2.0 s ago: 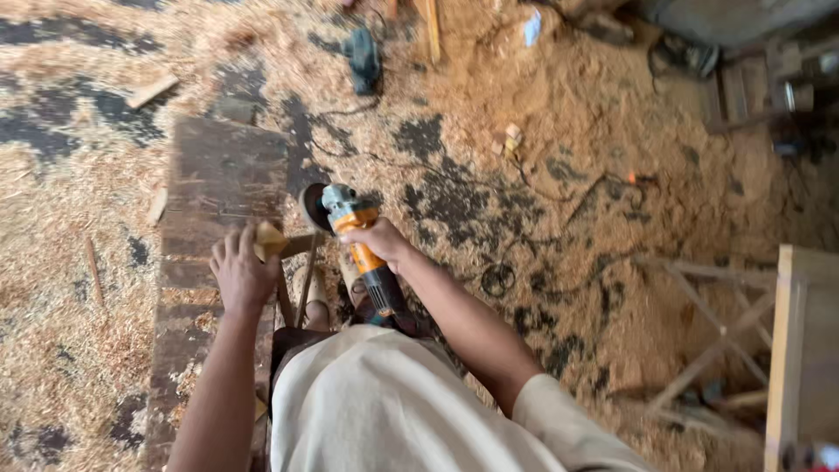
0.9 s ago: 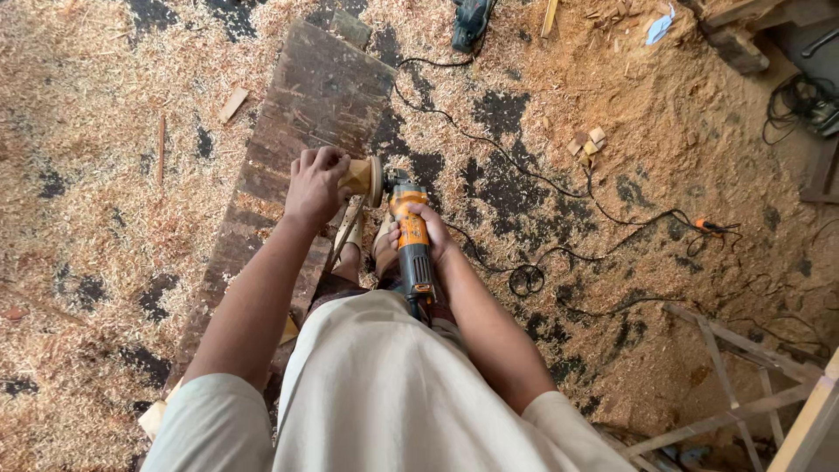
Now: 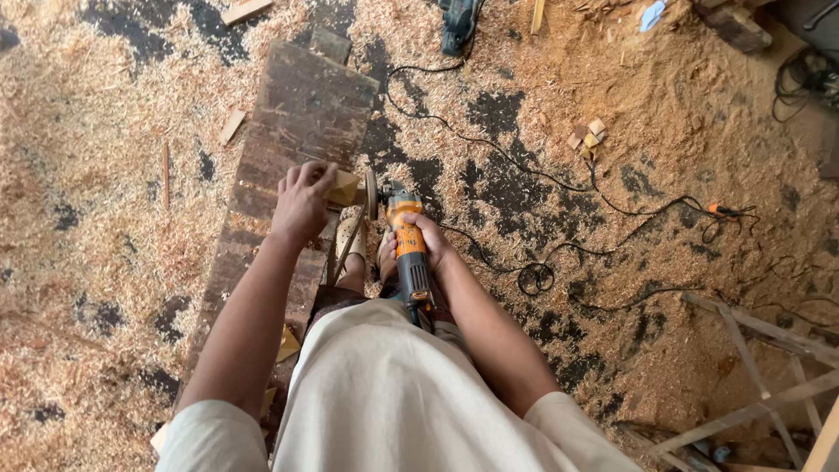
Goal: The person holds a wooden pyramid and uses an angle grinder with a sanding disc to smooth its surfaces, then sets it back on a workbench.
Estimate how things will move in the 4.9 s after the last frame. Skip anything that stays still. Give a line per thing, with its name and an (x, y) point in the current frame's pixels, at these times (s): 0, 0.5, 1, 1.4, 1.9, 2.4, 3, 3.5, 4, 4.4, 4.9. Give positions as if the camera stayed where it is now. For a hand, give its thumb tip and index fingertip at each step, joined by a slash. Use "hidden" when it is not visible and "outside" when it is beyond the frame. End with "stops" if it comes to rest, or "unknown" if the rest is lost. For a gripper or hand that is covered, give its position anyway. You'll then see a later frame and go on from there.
left hand: (326, 200)/(331, 159) (337, 203)/(316, 160) (332, 207)/(328, 170) (332, 208)/(330, 171) (332, 207)/(330, 171) (330, 208)/(304, 172) (333, 208)/(328, 174) (331, 210)/(328, 175) (315, 209)/(331, 175) (328, 211)/(316, 178) (333, 211)/(328, 175)

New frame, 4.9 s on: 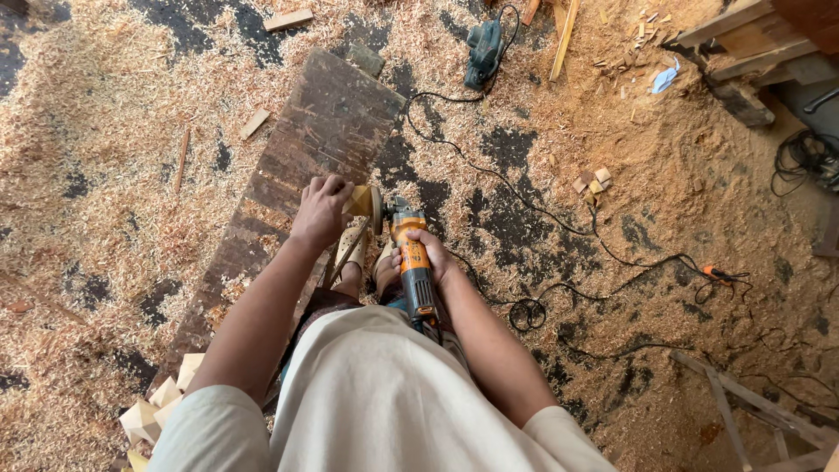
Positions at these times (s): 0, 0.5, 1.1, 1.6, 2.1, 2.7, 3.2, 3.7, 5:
orange and grey angle grinder: (413, 250) (411, 245) (419, 235) (412, 235) (421, 234) (436, 240) (410, 230) (405, 229) (427, 227)
right hand: (410, 233)/(396, 241) (408, 228)/(394, 236) (404, 240)/(406, 233) (396, 237)/(400, 231) (406, 235)/(411, 232) (422, 243)/(424, 237) (395, 235)/(401, 229) (390, 235)/(398, 228) (412, 228)/(419, 224)

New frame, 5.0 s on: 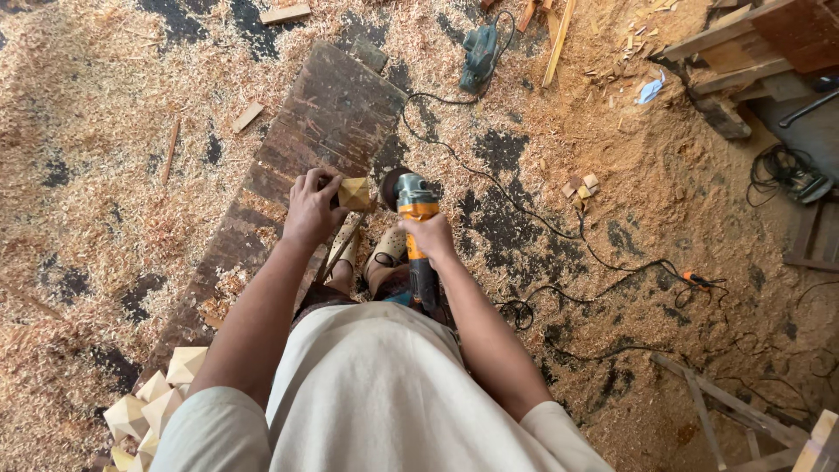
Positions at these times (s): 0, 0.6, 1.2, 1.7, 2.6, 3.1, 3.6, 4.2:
orange and grey angle grinder: (418, 227) (431, 237) (398, 227) (416, 228) (419, 231) (398, 226) (417, 225) (397, 225)
right hand: (403, 228)/(409, 223) (417, 238)/(424, 233) (381, 232)/(387, 228) (398, 230)/(405, 226) (403, 236)/(406, 228) (382, 231)/(388, 224) (401, 229)/(409, 224) (383, 231)/(390, 224)

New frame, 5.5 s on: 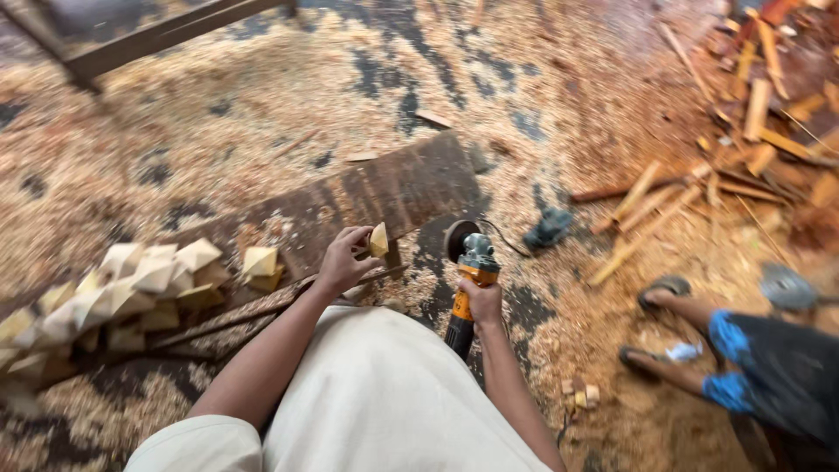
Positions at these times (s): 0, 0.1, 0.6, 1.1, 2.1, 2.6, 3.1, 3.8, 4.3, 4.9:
orange and grey angle grinder: (472, 285) (462, 276) (417, 275) (398, 270) (391, 272) (422, 270) (452, 276) (434, 277) stops
small wooden pyramid: (379, 240) (357, 247) (190, 322) (206, 316) stops
small wooden pyramid: hidden hidden hidden (86, 374) (157, 338) (265, 258) (429, 211) stops
left hand: (381, 263)/(370, 228) (363, 273)/(348, 240) (236, 309)/(217, 310) (93, 359)/(114, 372) (166, 328)/(162, 323) (273, 272)/(252, 245) (417, 215)/(442, 196) (426, 209)/(439, 198) (425, 209)/(437, 199) (421, 208)/(433, 201)
right hand: (461, 281)/(462, 275) (450, 279)/(452, 273) (403, 284)/(406, 273) (384, 279)/(388, 269) (375, 280)/(381, 267) (405, 275)/(409, 265) (448, 267)/(449, 267) (449, 263)/(427, 261) (444, 264)/(423, 263) (441, 261)/(420, 260)

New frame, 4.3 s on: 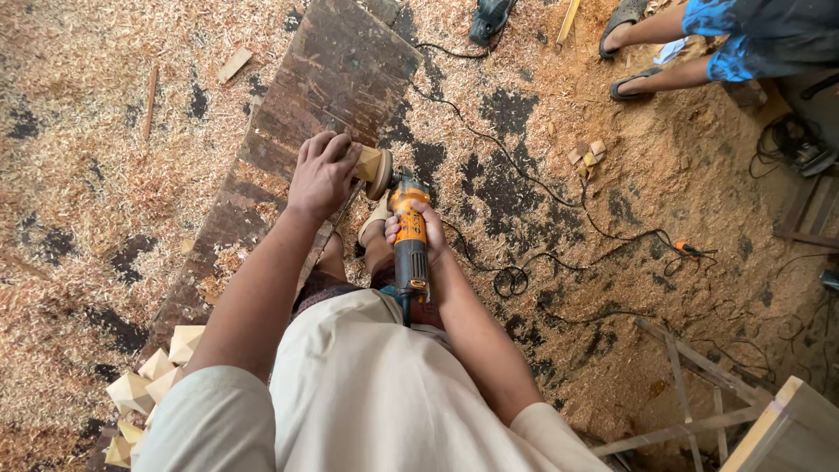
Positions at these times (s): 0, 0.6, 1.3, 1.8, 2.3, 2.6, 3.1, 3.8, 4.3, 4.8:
orange and grey angle grinder: (410, 224) (407, 223) (435, 239) (413, 233) (409, 233) (411, 231) (409, 229) (427, 237) (417, 236) (407, 235)
small wooden pyramid: (367, 164) (364, 166) (355, 174) (357, 179) (359, 178) (360, 179) (360, 179) (343, 176) (354, 180) (355, 180)
left hand: (355, 170)/(359, 147) (350, 171)/(357, 151) (350, 185)/(352, 149) (348, 194)/(349, 157) (350, 195)/(352, 160) (350, 195)/(353, 160) (349, 195)/(352, 160) (356, 202)/(325, 161) (342, 197)/(339, 157) (344, 195)/(343, 159)
right hand: (415, 202)/(393, 213) (410, 203)/(387, 210) (439, 219)/(420, 226) (415, 210)/(393, 215) (409, 214)/(391, 221) (410, 210)/(391, 218) (408, 207)/(391, 216) (431, 216)/(410, 219) (417, 216)/(398, 224) (408, 213)/(389, 221)

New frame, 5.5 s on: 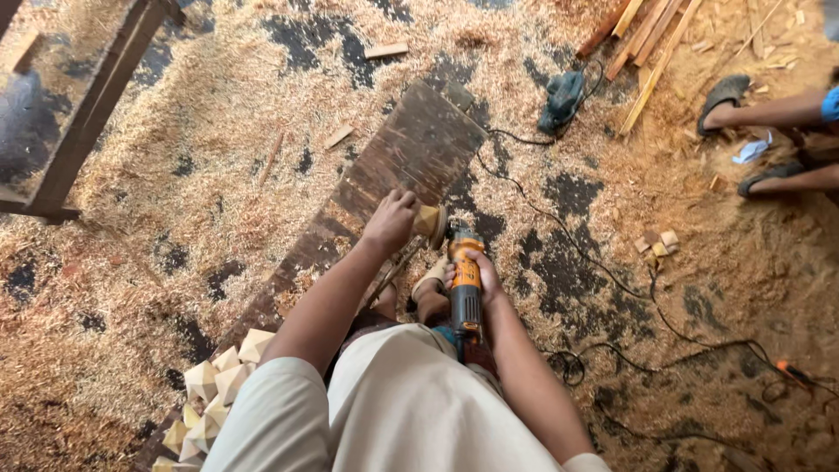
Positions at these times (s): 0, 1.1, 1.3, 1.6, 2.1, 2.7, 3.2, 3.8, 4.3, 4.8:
orange and grey angle grinder: (465, 271) (469, 278) (462, 273) (461, 276) (463, 272) (473, 261) (463, 262) (466, 258) (479, 263) (481, 262)
right hand: (466, 252)/(450, 257) (470, 257)/(452, 261) (464, 253)/(447, 260) (461, 256)/(447, 264) (463, 252)/(446, 253) (458, 266)/(458, 252) (450, 265)/(453, 259) (452, 262)/(454, 256) (465, 265)/(468, 258) (467, 265)/(468, 257)

